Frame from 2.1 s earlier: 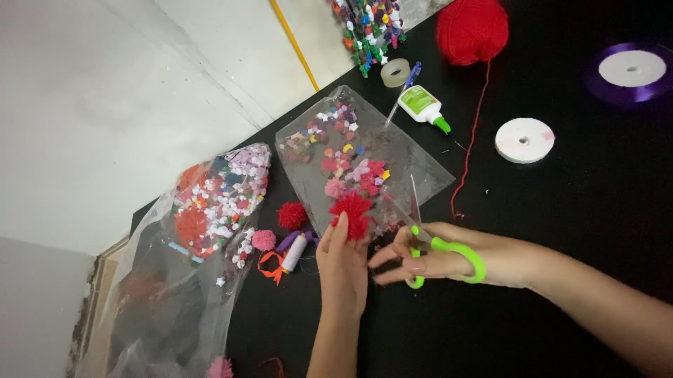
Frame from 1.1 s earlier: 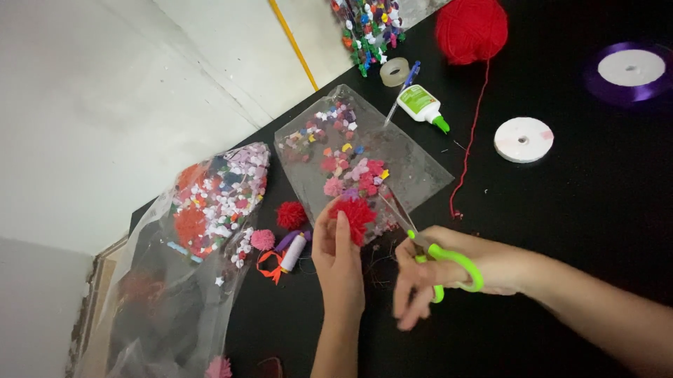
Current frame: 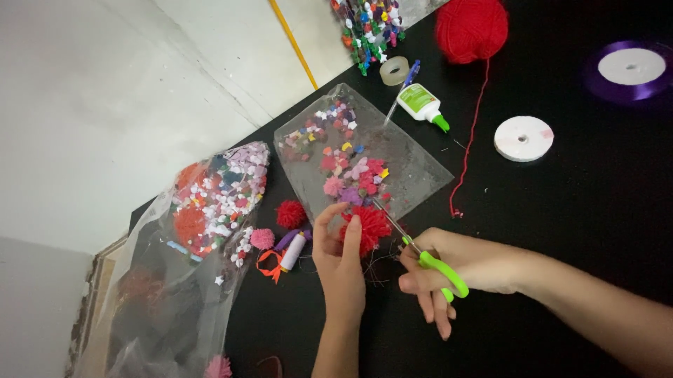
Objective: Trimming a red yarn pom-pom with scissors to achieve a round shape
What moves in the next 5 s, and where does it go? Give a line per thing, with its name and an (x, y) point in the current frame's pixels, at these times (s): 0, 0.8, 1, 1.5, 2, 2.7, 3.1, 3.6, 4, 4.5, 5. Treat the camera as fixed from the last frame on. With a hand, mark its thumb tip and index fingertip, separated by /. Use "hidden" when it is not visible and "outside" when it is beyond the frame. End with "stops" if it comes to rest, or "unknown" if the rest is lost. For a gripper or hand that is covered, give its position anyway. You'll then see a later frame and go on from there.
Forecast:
large red yarn pom-pom: (365, 228) (365, 228) (365, 229) (363, 229) (364, 231) (365, 232) (363, 232) (365, 232) (356, 221) (356, 207) (372, 221)
green-handled scissors: (414, 247) (415, 246) (413, 248) (412, 251) (415, 246) (412, 250) (415, 246) (413, 247) (418, 235) (426, 237) (446, 213)
left hand: (356, 220)/(351, 207) (355, 220)/(350, 207) (355, 222)/(349, 208) (355, 221)/(348, 209) (354, 224)/(348, 209) (357, 223)/(350, 211) (353, 225)/(346, 209) (356, 221)/(349, 212) (348, 216)/(343, 207) (365, 211)/(357, 199) (372, 225)/(362, 204)
right hand: (396, 285)/(425, 287) (395, 274)/(436, 313) (391, 282)/(433, 305) (393, 289)/(430, 293) (398, 272)/(432, 314) (390, 282)/(431, 305) (397, 267)/(432, 305) (386, 274)/(437, 309) (390, 263)/(414, 262) (408, 275)/(389, 227) (433, 255)/(435, 203)

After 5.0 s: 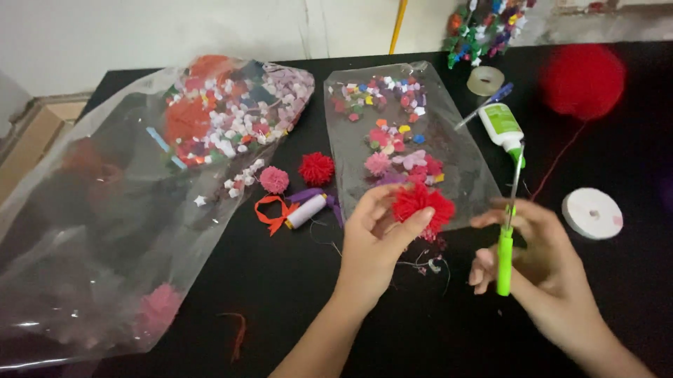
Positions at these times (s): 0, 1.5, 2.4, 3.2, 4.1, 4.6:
large red yarn pom-pom: (423, 210) (411, 208) (404, 209) (405, 210) (397, 209) (410, 218)
green-handled scissors: (509, 218) (473, 253) (469, 252) (464, 247) (466, 242) (459, 254)
left hand: (427, 214)/(412, 190) (404, 207)/(407, 189) (397, 211)/(400, 192) (398, 210)/(401, 192) (401, 216)/(387, 183) (407, 215)/(403, 185)
right hand: (484, 261)/(496, 205) (484, 304)/(464, 214) (482, 306)/(456, 227) (486, 287)/(456, 223) (480, 289)/(448, 207) (472, 290)/(436, 222)

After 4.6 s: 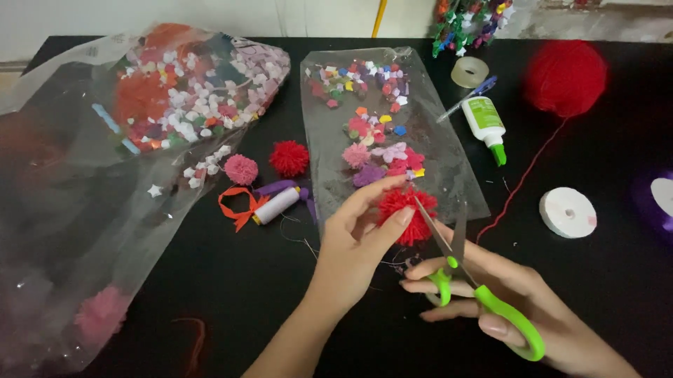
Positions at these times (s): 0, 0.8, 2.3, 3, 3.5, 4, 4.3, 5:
large red yarn pom-pom: (407, 215) (403, 212) (397, 209) (396, 207) (397, 205) (397, 205) (397, 204) (403, 208)
green-handled scissors: (459, 269) (457, 268) (460, 264) (462, 257) (460, 255) (456, 256) (454, 256) (461, 253)
left hand: (408, 212)/(408, 178) (405, 214)/(402, 183) (400, 209)/(398, 182) (399, 206)/(391, 175) (395, 203)/(388, 172) (397, 204)/(391, 174) (395, 204)/(390, 175) (401, 206)/(396, 179)
right hand: (476, 314)/(435, 227) (479, 317)/(435, 230) (496, 318)/(452, 233) (469, 303)/(452, 226) (467, 300)/(452, 223) (461, 300)/(447, 225) (458, 302)/(442, 225) (476, 289)/(450, 223)

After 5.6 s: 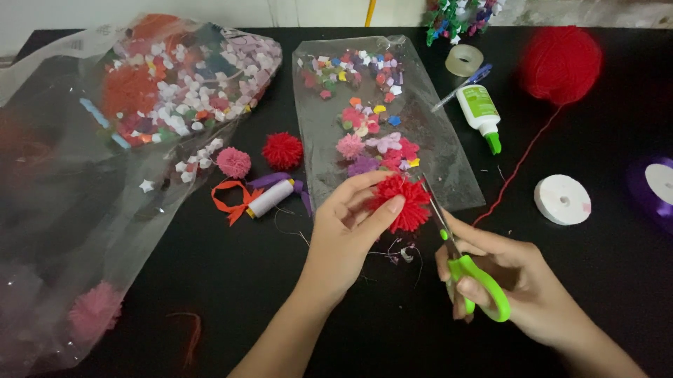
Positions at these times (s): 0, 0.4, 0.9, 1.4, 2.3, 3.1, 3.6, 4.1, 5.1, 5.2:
large red yarn pom-pom: (401, 203) (399, 200) (400, 203) (401, 205) (410, 211) (416, 219) (412, 216) (412, 214) (411, 210) (411, 206)
green-handled scissors: (450, 244) (447, 244) (453, 247) (450, 247) (468, 262) (463, 270) (462, 269) (471, 263) (474, 250) (479, 245)
left hand: (399, 203)/(394, 173) (397, 201)/(393, 174) (394, 196)/(397, 174) (395, 196)/(399, 173) (404, 207)/(406, 180) (415, 216)/(417, 189) (410, 210)/(414, 187) (406, 207)/(409, 186) (409, 210)/(407, 183) (407, 207)/(404, 175)
right hand: (458, 286)/(443, 214) (450, 289)/(436, 214) (465, 283)/(441, 215) (457, 290)/(436, 216) (460, 303)/(446, 275) (448, 325)/(458, 292) (445, 325)/(462, 290) (480, 308)/(459, 288) (453, 293)/(457, 267) (459, 295)/(448, 263)

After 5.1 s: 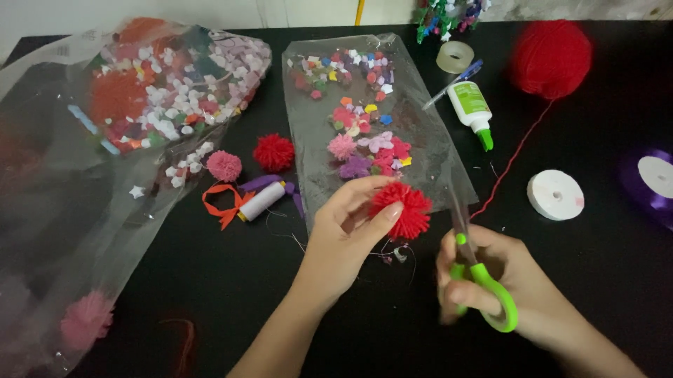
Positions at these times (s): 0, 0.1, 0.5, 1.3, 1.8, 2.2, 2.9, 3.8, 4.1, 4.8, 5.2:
large red yarn pom-pom: (401, 210) (400, 206) (400, 203) (392, 197) (405, 207) (410, 211) (414, 216) (408, 212) stops
green-handled scissors: (465, 248) (468, 243) (490, 256) (474, 290) (470, 286) (455, 293) (453, 291) (446, 299) (458, 296) (451, 295) (450, 294)
left hand: (398, 210)/(396, 183) (396, 207)/(393, 174) (396, 207)/(401, 183) (395, 212)/(381, 173) (407, 221)/(399, 197) (411, 231)/(401, 206) (414, 231)/(409, 205) (408, 221)/(411, 197) (409, 219)/(411, 196) (408, 228)/(394, 207) (410, 227)/(395, 207)
right hand: (444, 293)/(448, 265) (450, 294)/(439, 262) (542, 309)/(448, 269) (413, 308)/(385, 256) (489, 352)/(441, 343) (481, 348)/(444, 351) (455, 359)/(447, 351) (431, 374)/(450, 367) (495, 347)/(444, 357) (467, 363)/(447, 359) (441, 368)/(447, 359)

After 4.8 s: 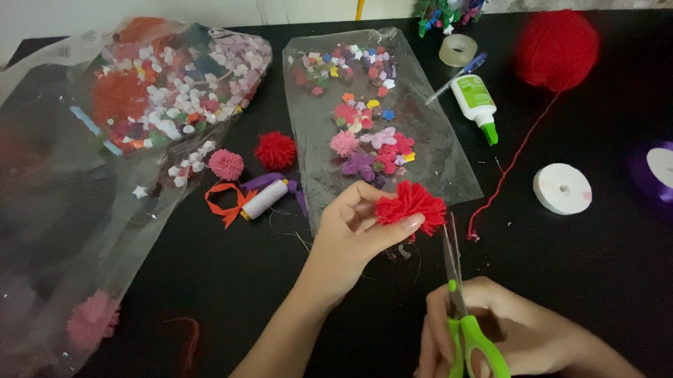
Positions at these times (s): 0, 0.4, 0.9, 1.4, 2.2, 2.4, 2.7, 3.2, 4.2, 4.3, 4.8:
right hand: (473, 364)/(452, 359) (446, 369)/(452, 359) (509, 350)/(452, 362) (454, 369)/(452, 361) (504, 351)/(455, 364) (493, 357)/(456, 360) (472, 363)/(455, 360) (480, 358)/(452, 357) (462, 362)/(454, 354) (465, 362)/(455, 353) (447, 364)/(453, 358)

